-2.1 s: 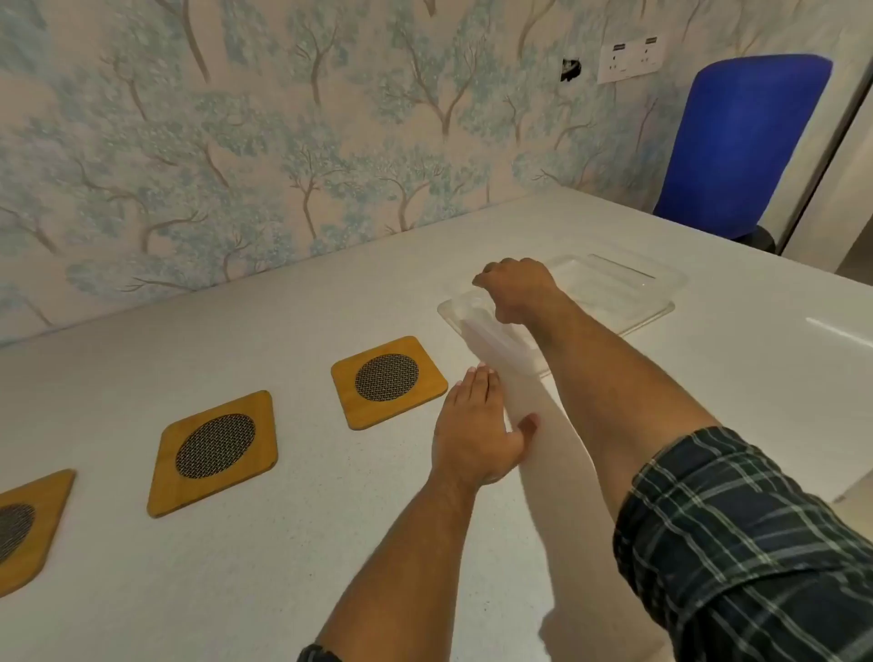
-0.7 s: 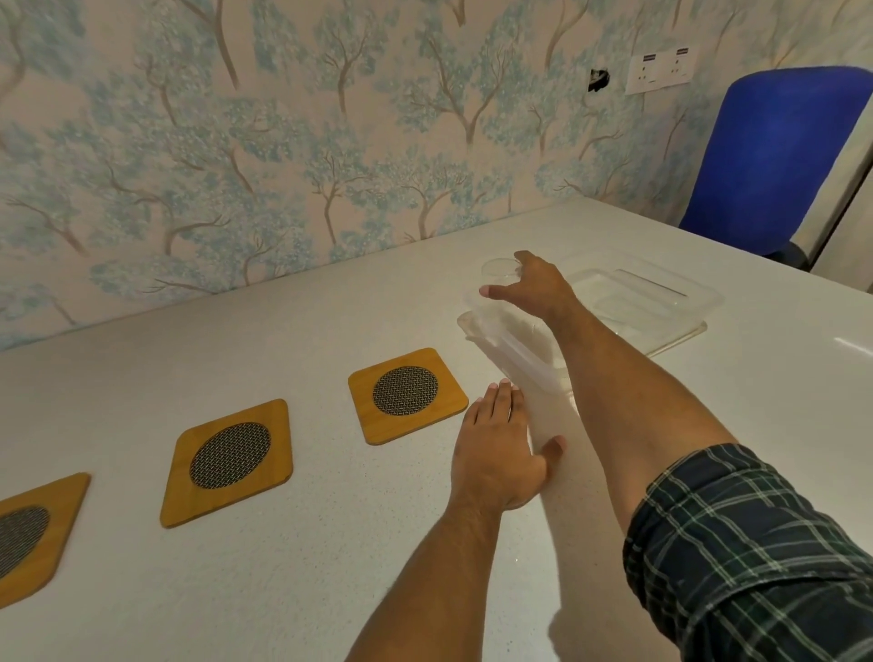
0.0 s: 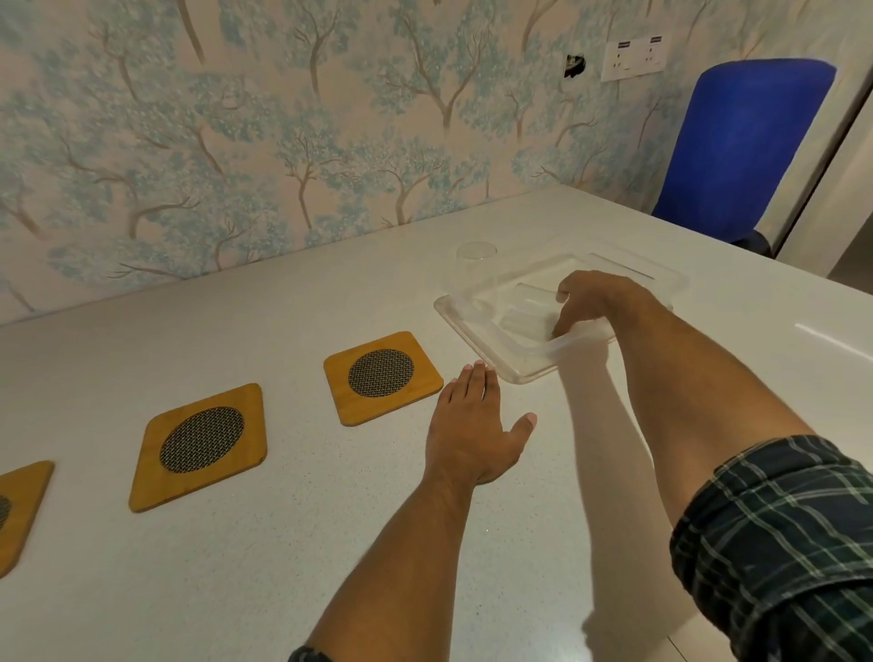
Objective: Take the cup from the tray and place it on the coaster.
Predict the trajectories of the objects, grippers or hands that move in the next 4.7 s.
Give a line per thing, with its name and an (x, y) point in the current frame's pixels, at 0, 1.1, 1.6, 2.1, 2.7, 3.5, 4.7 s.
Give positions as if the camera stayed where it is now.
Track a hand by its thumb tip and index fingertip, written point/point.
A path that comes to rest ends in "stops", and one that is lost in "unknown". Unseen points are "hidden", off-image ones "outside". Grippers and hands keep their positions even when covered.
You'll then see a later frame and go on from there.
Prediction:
clear plastic cup: (535, 317) (527, 259) stops
clear plastic cup: hidden hidden (604, 289) (607, 288) (591, 248) (581, 247) (578, 248)
right hand: (550, 337)/(565, 306) (511, 263)/(543, 221) (601, 287)/(623, 270) (600, 297)/(617, 272) (581, 248)/(608, 220) (579, 262)/(587, 225) (465, 234)/(488, 221)

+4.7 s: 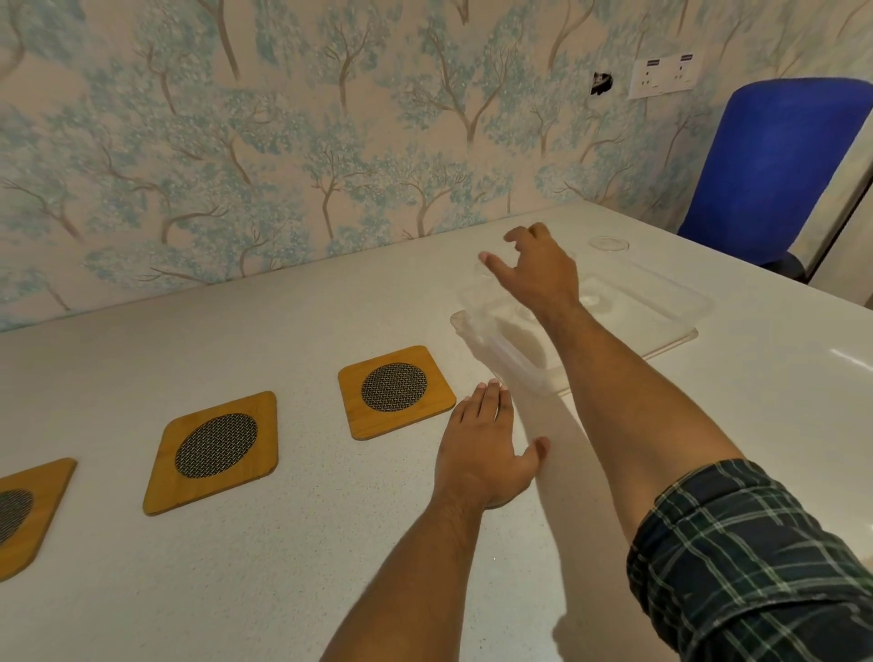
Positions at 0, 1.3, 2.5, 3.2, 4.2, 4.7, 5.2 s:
clear plastic cup: hidden (499, 273) (209, 376) outside outside outside outside
left hand: (544, 434)/(501, 382) (544, 436)/(499, 390) (142, 560)/(91, 513) outside outside outside (81, 585)/(50, 551)
right hand: (484, 253)/(508, 239) (479, 282)/(517, 251) (144, 382)/(204, 331) outside outside outside (137, 424)/(162, 385)

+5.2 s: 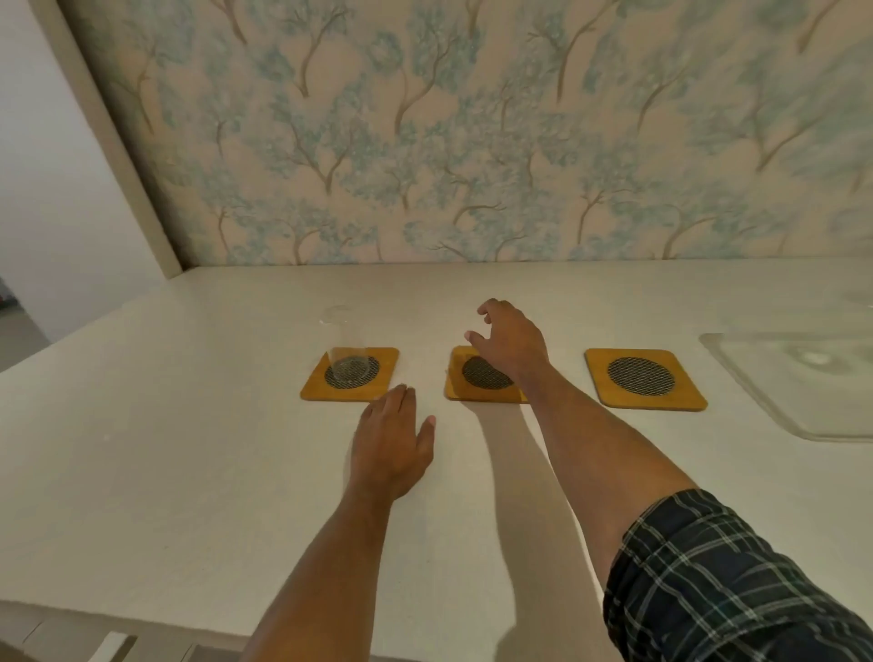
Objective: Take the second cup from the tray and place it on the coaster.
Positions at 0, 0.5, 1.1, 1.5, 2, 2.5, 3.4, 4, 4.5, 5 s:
clear plastic cup: (843, 328) (843, 328) (843, 328) (843, 328) (843, 328) (840, 321) (863, 319) (703, 308) (529, 332) (481, 337)
left hand: (429, 416)/(409, 391) (621, 433)/(598, 380) (801, 472)/(762, 409) (817, 482)/(772, 421) (821, 481)/(772, 421) (827, 481)/(773, 421) (824, 476)/(771, 423) (669, 433)/(646, 396) (518, 447)/(487, 402) (514, 452)/(482, 410)
right hand: (467, 333)/(481, 314) (650, 340)/(636, 338) (858, 362)/(868, 338) (864, 343)/outside (817, 315)/outside (824, 316)/(872, 296) (836, 309)/outside (685, 297)/(739, 262) (506, 329)/(541, 288) (459, 337)/(493, 294)

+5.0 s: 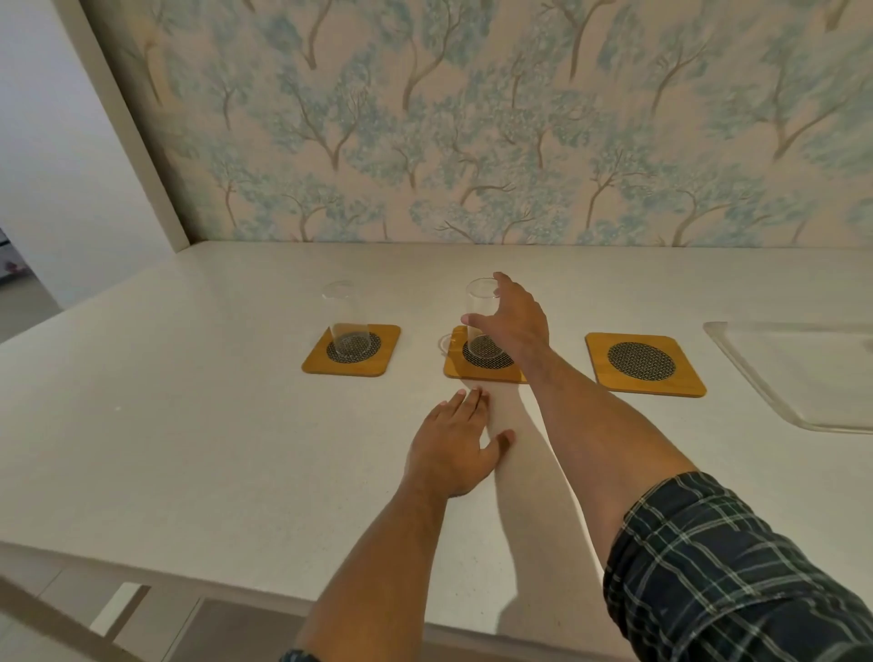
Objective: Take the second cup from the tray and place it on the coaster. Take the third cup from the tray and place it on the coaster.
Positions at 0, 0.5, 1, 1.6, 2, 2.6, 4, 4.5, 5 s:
left hand: (510, 429)/(481, 388) (512, 430)/(481, 388) (513, 428)/(483, 390) (583, 408)/(570, 377) (709, 437)/(695, 385) (849, 469)/(818, 406) (846, 464)/(785, 395) stops
right hand: (462, 315)/(498, 273) (467, 317)/(507, 279) (471, 319)/(518, 271) (595, 293)/(604, 297) (716, 305)/(726, 326) outside outside outside outside

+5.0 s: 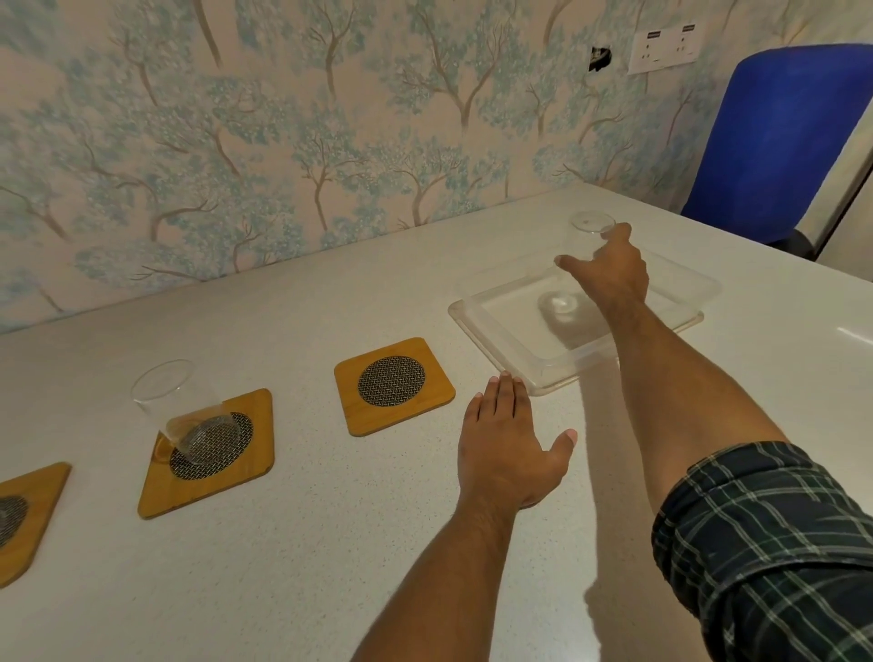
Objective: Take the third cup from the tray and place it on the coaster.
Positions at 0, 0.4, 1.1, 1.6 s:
clear plastic cup: (587, 248) (500, 258) (376, 347) (353, 357)
left hand: (570, 427)/(513, 374) (561, 423)/(514, 377) (386, 488)/(353, 435) (247, 569)/(206, 514)
right hand: (557, 257)/(606, 239) (470, 259)/(518, 229) (348, 358)/(394, 311) (329, 366)/(377, 322)

